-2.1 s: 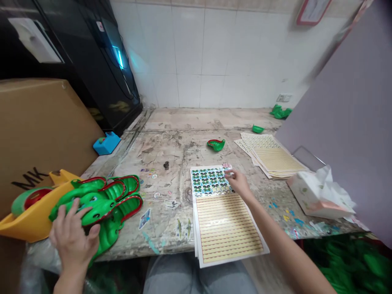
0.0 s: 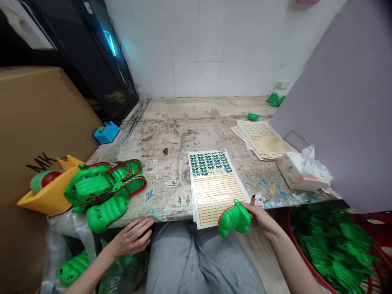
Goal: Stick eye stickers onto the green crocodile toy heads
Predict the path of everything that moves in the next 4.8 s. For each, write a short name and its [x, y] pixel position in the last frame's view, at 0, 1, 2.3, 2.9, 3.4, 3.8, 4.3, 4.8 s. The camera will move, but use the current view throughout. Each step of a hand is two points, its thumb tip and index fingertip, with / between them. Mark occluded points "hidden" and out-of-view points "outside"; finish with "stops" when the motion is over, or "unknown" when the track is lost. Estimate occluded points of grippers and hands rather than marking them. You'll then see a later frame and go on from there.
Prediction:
green crocodile toy head: [234, 219] [204, 191] [205, 193] stops
thin metal sticker tool: [253, 200] [209, 163] [209, 166] [213, 178] [215, 183] [214, 182] [215, 165] [214, 166]
left hand: [146, 233]/[152, 232] [214, 197]/[195, 186] [215, 197]/[196, 191] [214, 196]/[197, 190] [210, 196]/[197, 190] [214, 197]/[197, 190] stops
right hand: [240, 202]/[241, 212] [205, 162]/[210, 166] [204, 168]/[208, 169] [205, 176]/[210, 178] [205, 182]/[211, 185] [204, 182]/[211, 185] [207, 170]/[214, 166] [209, 166]/[212, 169]

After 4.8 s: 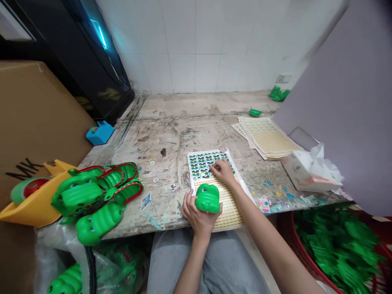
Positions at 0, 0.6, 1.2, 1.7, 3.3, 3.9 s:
thin metal sticker tool: [216, 167] [214, 169] [225, 191] [227, 181] [211, 172] [219, 200]
left hand: [219, 201]/[198, 195] [220, 201]/[199, 195] [217, 201]/[198, 195] [217, 202]/[199, 196] [219, 199]/[197, 194] [210, 200]/[198, 194]
right hand: [210, 167]/[213, 170] [208, 171]/[215, 171] [215, 188]/[216, 188] [216, 185]/[230, 178] [207, 173]/[210, 175] [208, 194]/[215, 197]

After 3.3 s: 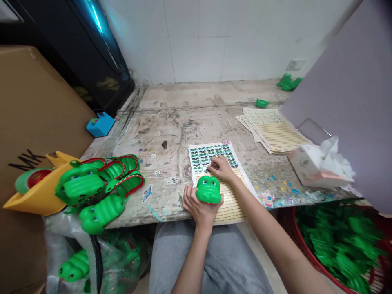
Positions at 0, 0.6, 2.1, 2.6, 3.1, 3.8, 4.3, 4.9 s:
thin metal sticker tool: [213, 167] [220, 195] [223, 185] [220, 163] [215, 165] [230, 202] [229, 204] [239, 199]
left hand: [220, 194]/[198, 188] [211, 195]/[199, 189] [206, 195]/[198, 188] [219, 195]/[198, 188] [219, 195]/[198, 188] [217, 195]/[198, 188] stops
right hand: [208, 168]/[212, 169] [209, 190]/[216, 192] [207, 194]/[222, 181] [214, 164]/[217, 164] [211, 168]/[215, 168] [220, 196]/[220, 195] [218, 200]/[218, 199] [220, 198]/[242, 195]

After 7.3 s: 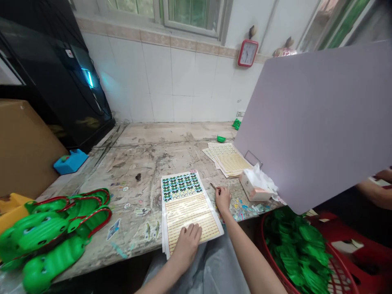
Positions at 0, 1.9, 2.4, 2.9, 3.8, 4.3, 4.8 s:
green crocodile toy head: [221, 139] [219, 134] [210, 157] [190, 207] [190, 201] [191, 204] [193, 207]
thin metal sticker tool: [214, 187] hidden hidden hidden [200, 178] [200, 181] [200, 182]
right hand: [218, 191]/[217, 189] [217, 134]/[215, 137] unknown

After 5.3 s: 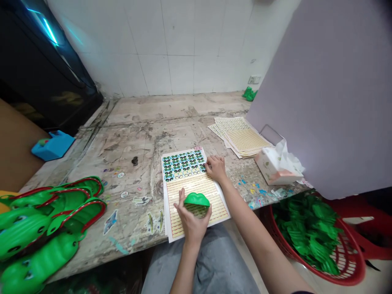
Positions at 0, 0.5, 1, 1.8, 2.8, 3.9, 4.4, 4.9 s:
thin metal sticker tool: [207, 165] [208, 164] [206, 167] [209, 190] stops
right hand: [206, 165]/[207, 166] [206, 164]/[207, 166] [204, 167]/[206, 166] [202, 190]/[204, 192] [205, 190]/[204, 193] [202, 189]/[203, 190] stops

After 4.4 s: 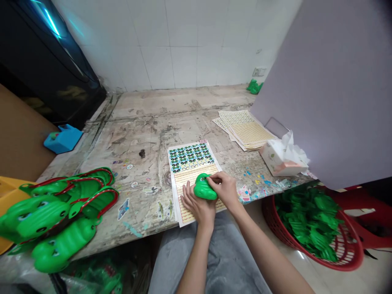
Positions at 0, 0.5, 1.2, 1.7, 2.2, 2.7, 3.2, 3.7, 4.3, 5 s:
thin metal sticker tool: [215, 179] [213, 179] [209, 168] [206, 161] [212, 158] [217, 153] stops
right hand: [208, 177]/[209, 180] [208, 177]/[209, 180] [202, 169]/[202, 171] [197, 176]/[206, 155] [209, 162]/[208, 157] [214, 155]/[213, 155] [215, 155]/[217, 157] [214, 155]/[215, 157] stops

